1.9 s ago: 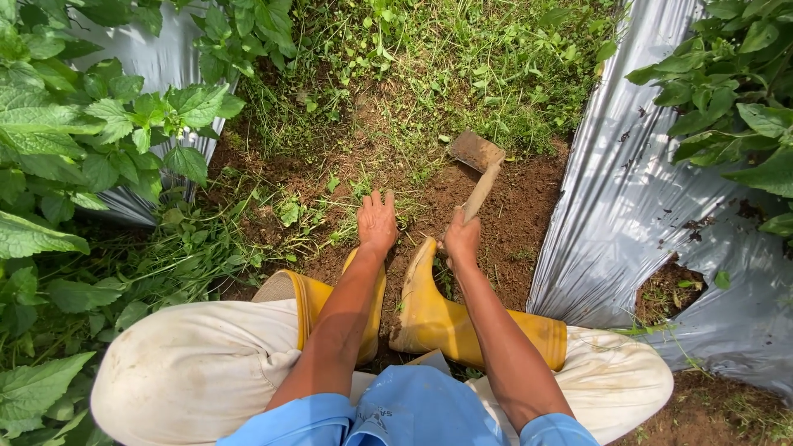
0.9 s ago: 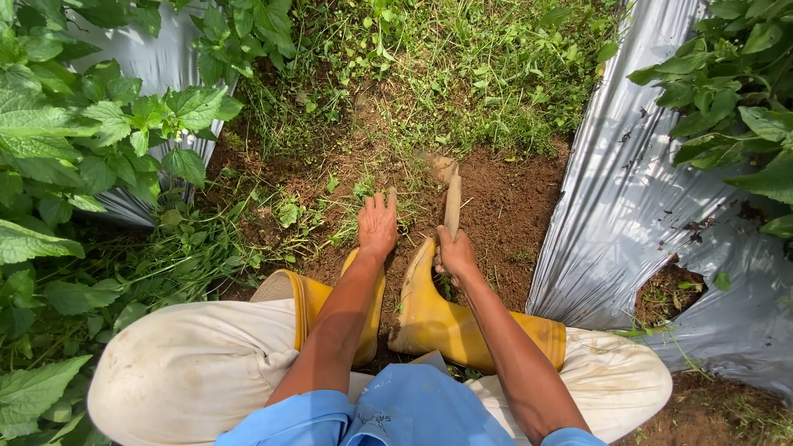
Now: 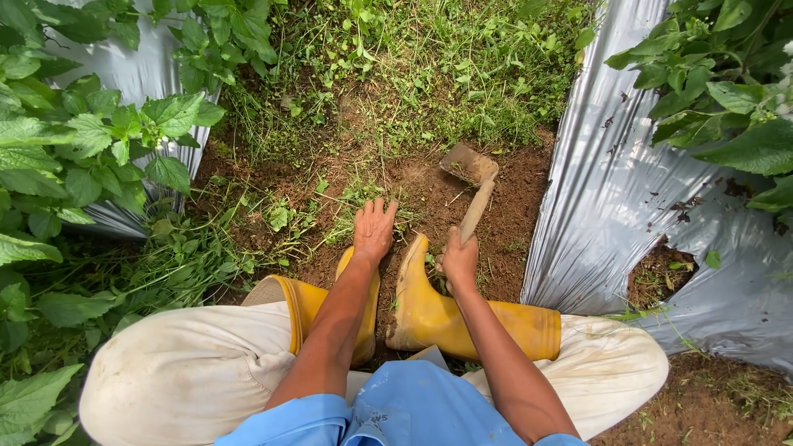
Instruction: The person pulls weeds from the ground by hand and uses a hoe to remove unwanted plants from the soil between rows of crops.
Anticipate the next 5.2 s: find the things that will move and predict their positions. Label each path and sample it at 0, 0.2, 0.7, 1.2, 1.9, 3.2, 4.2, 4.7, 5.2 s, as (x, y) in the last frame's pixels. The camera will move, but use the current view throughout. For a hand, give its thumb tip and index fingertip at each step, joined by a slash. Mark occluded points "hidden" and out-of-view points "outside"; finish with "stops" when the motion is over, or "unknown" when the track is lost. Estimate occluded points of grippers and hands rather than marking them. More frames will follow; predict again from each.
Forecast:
small hoe with wooden handle: (478, 201) (448, 212) (438, 211) (468, 189) (401, 223) (391, 231) (477, 198) (549, 159) (553, 142)
left hand: (383, 228)/(392, 212) (381, 229)/(391, 214) (380, 235)/(385, 209) (380, 235)/(382, 209) (360, 233)/(360, 205) (306, 208)/(254, 185) (444, 155)/(442, 152) (472, 152)/(473, 150) (492, 140)/(489, 134)
right hand: (458, 229)/(453, 238) (440, 248)/(440, 259) (431, 246)/(430, 255) (445, 222)/(443, 233) (394, 267)/(394, 271) (374, 263)/(377, 269) (443, 226)/(451, 236) (504, 187)/(507, 196) (503, 172)/(518, 181)

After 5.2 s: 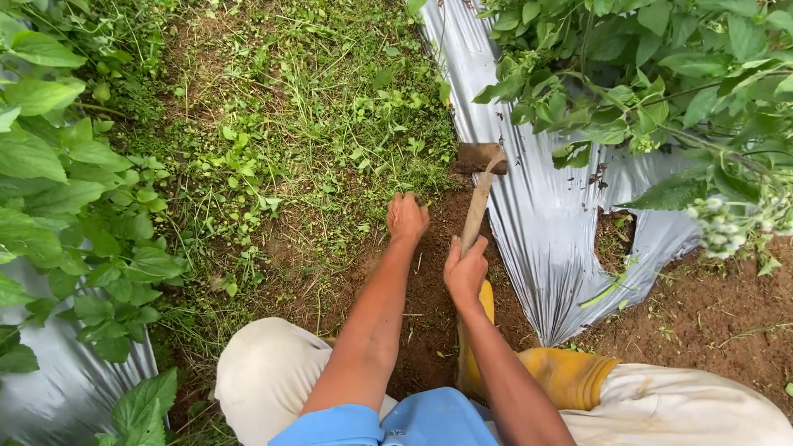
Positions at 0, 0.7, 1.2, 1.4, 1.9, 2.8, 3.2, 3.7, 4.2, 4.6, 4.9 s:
small hoe with wooden handle: (480, 196) (480, 179) (480, 170) (462, 187) (444, 207) (450, 237) (445, 183) (443, 182) (445, 185) (444, 199) (440, 184)
left hand: (424, 210)/(418, 204) (413, 190)/(415, 181) (429, 216)/(417, 188) (425, 214)/(415, 200) (419, 208)/(412, 207) (396, 209)/(396, 207) (399, 207)/(398, 204) (394, 211)/(397, 206) (388, 214)/(391, 212) (391, 212)/(394, 214) (384, 210)/(388, 210)
right hand: (456, 243)/(471, 240) (450, 227)/(466, 228) (450, 218)/(466, 220) (440, 234)/(451, 235) (430, 251)/(443, 252) (427, 285)/(437, 288) (439, 224)/(449, 225) (431, 226)/(440, 229) (432, 226)/(437, 231) (428, 237)/(435, 248) (426, 219)/(434, 229)

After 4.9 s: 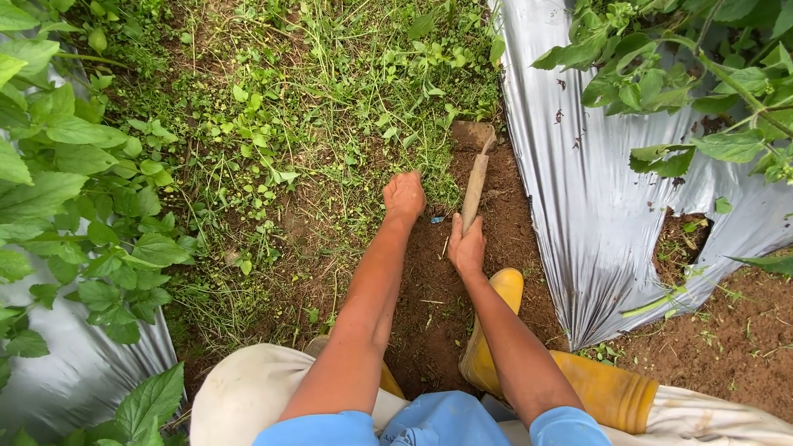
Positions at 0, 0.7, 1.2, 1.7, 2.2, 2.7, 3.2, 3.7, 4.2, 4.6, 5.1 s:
small hoe with wooden handle: (477, 173) (474, 191) (468, 192) (462, 192) (459, 220) (463, 220) (462, 231) (471, 217) (454, 255) (439, 251) (450, 224)
clump of uprooted green weeds: hidden (434, 177) (434, 177) (433, 177) (435, 215) (438, 221) (435, 229) (439, 228) (427, 241) (383, 240) (400, 235)
left hand: (410, 191)/(414, 190) (410, 193)/(413, 191) (410, 195)/(411, 192) (424, 193)/(423, 191) (423, 219)/(440, 202) (420, 221)/(436, 211) (419, 222)/(434, 211) (420, 221)/(434, 208) (419, 243)/(432, 218) (374, 242)/(372, 219) (380, 238)/(378, 227)
right hand: (457, 214)/(465, 224) (457, 232)/(455, 244) (448, 228)/(446, 244) (446, 229)/(441, 241) (445, 264)/(446, 271) (451, 262)/(449, 277) (447, 271)/(444, 287) (460, 255)/(455, 271) (434, 293)/(425, 304) (420, 295)/(421, 308) (439, 266)/(437, 276)

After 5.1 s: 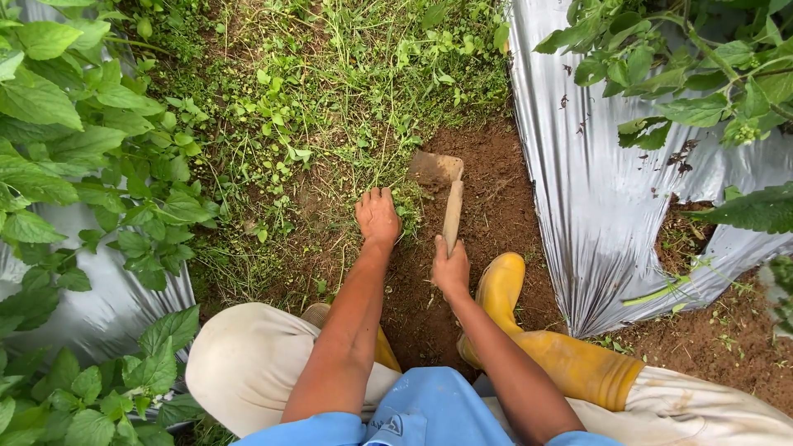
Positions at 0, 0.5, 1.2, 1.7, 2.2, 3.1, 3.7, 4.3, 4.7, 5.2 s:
small hoe with wooden handle: (454, 198) (470, 184) (467, 159) (435, 169) (427, 172) (441, 206) (434, 242) (437, 193) (432, 204) (441, 224)
left hand: (389, 213)/(388, 203) (392, 216)/(391, 204) (392, 212)/(390, 203) (395, 214)/(390, 198) (394, 213)/(389, 194) (413, 247)/(399, 233) (425, 268)/(413, 240) (424, 262)/(416, 243) (416, 258)/(414, 248) (411, 261)/(412, 248)
right hand: (440, 237)/(439, 248) (449, 218)/(447, 230) (446, 195)/(444, 202) (434, 203)/(439, 215) (415, 215)/(418, 227) (437, 252)/(441, 259) (434, 294)/(444, 278) (439, 242)/(444, 236) (443, 251)/(448, 240) (447, 275)/(453, 268)

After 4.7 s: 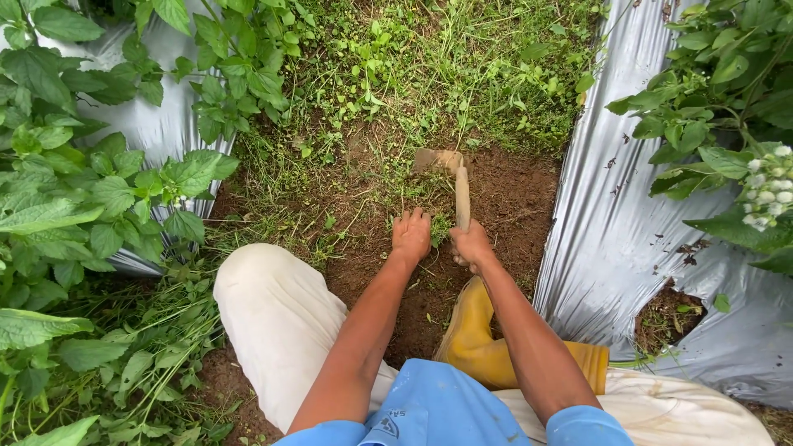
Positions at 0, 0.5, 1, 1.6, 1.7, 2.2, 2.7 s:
small hoe with wooden handle: (461, 188) (459, 211) (446, 228) (493, 198) (503, 197) (463, 208) (442, 238)
left hand: (420, 237)/(423, 228) (416, 234)/(423, 223) (412, 234)/(417, 221) (414, 235)/(418, 228) (413, 235)/(417, 229) (415, 238)/(419, 232) (419, 236)/(439, 208)
right hand: (451, 231)/(458, 228) (443, 256)/(450, 255) (427, 276)/(434, 274) (466, 232)/(474, 232) (471, 227)/(480, 228) (446, 246)/(451, 247) (420, 283)/(430, 284)

